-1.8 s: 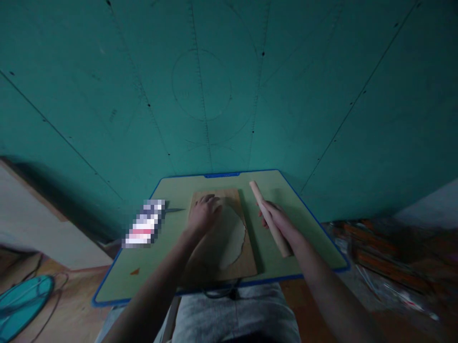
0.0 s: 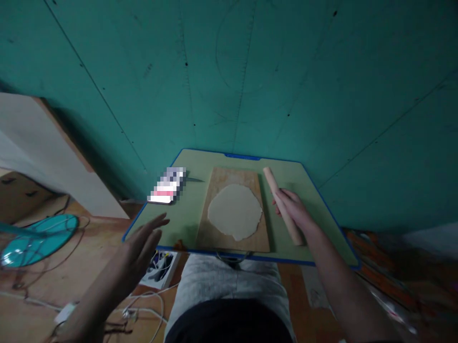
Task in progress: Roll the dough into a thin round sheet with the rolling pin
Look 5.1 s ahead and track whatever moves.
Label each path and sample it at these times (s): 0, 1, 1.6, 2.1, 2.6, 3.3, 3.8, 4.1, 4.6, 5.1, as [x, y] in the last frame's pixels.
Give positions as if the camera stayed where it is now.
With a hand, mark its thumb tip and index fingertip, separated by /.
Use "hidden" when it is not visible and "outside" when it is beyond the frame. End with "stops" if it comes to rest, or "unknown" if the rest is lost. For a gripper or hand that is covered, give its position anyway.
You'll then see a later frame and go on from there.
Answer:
wooden rolling pin: [282, 205] [272, 220] [276, 221] [280, 216] [242, 191] [233, 205] [230, 212] [232, 197] [233, 221] [232, 220]
left hand: [164, 230]/[171, 217] [239, 231]/[234, 206] [242, 234]/[235, 205] [235, 232]/[226, 206] [188, 221]/[188, 196] [189, 215]/[188, 200] [196, 217]/[196, 208] [194, 216]/[192, 207] [188, 214]/[191, 204] [188, 214]/[192, 206]
right hand: [272, 189]/[273, 195] [265, 227]/[262, 225] [268, 229]/[265, 223] [269, 217]/[268, 214] [235, 194]/[237, 193] [210, 223]/[213, 198] [222, 207]/[227, 192] [226, 179]/[228, 177] [220, 229]/[219, 209] [216, 228]/[216, 210]

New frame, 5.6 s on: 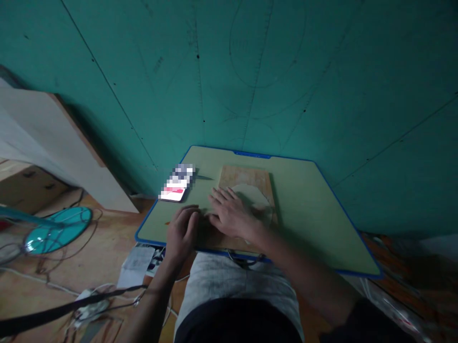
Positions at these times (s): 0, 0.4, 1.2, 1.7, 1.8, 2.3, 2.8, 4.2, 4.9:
wooden rolling pin: [230, 213] [221, 233] [237, 217] [240, 230] [241, 235] [235, 201] [245, 212] [257, 214] [307, 198]
left hand: [197, 213]/[201, 214] [174, 219]/[185, 221] [188, 213]/[193, 216] [193, 214]/[198, 213] [196, 215]/[201, 214] [198, 216]/[197, 206] [231, 209]/[230, 210] [248, 217]/[251, 208] [264, 234]/[263, 207]
right hand: [207, 214]/[208, 196] [207, 253]/[207, 221] [226, 222]/[229, 201] [226, 257]/[230, 222] [227, 269]/[230, 232] [225, 192]/[231, 183] [246, 207]/[244, 201] [267, 215]/[261, 208] [316, 208]/[310, 213]

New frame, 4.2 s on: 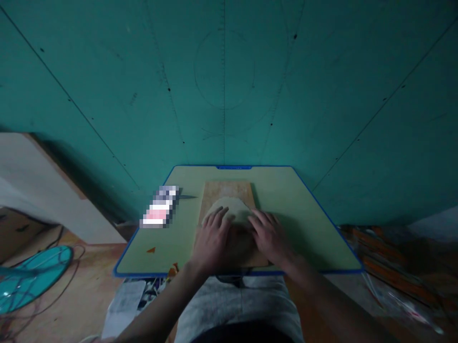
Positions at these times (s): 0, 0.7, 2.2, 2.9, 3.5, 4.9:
wooden rolling pin: [241, 227] [284, 205] [225, 215] [230, 216] [227, 218] [230, 219]
left hand: [231, 232]/[234, 222] [249, 247]/[247, 219] [220, 200]/[214, 193] [238, 241]/[217, 211] [241, 238]/[219, 210] [247, 247]/[228, 214]
right hand: [251, 227]/[246, 221] [292, 213]/[290, 218] [240, 196]/[237, 191] [226, 211]/[220, 196] [226, 212]/[220, 199] [229, 217]/[225, 207]

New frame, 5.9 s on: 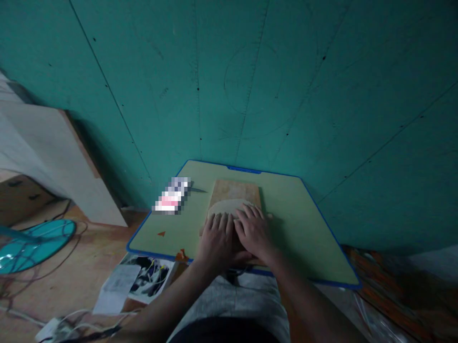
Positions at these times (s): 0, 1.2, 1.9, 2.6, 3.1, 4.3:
wooden rolling pin: [236, 222] [239, 231] [239, 230] [239, 230] [240, 232] [242, 232]
left hand: [252, 255]/[235, 219] [231, 248]/[236, 225] [233, 247]/[234, 225] [249, 243]/[238, 223] [245, 249]/[249, 246] [208, 221]/[211, 218]
right hand: [236, 220]/[234, 213] [249, 237]/[241, 226] stops

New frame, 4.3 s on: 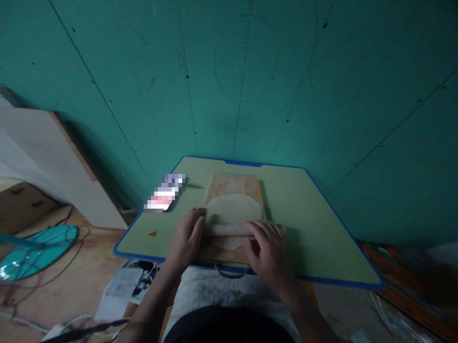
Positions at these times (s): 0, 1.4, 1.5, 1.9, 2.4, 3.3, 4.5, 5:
wooden rolling pin: [242, 230] [315, 228] [309, 232] [292, 233] [284, 232] [276, 229] stops
left hand: [203, 218]/[208, 216] [215, 229]/[219, 217] [221, 231]/[225, 219] [248, 237]/[240, 213] [244, 238]/[240, 216] [211, 221]/[206, 208] [222, 207]/[214, 199] [225, 205]/[212, 200]
right hand: [250, 238]/[242, 224] [316, 230]/[307, 225] [312, 228]/[303, 228] [293, 230]/[287, 232] [284, 230]/[277, 232] [277, 234]/[270, 234] stops

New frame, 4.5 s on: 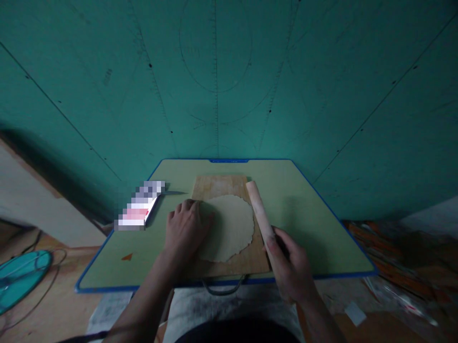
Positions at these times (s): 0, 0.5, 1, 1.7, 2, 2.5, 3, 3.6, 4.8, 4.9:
round sheet of dough: [222, 227] [222, 226] [224, 226] [223, 233] [223, 237] [225, 246] [228, 250] stops
left hand: [208, 212]/[200, 204] [212, 209]/[198, 205] [211, 210]/[202, 210] [211, 213]/[213, 203] [208, 220]/[212, 199] [210, 242]/[217, 227] [210, 243]/[214, 237] [212, 246]/[215, 244] [209, 246]/[214, 241] [209, 246]/[211, 240]

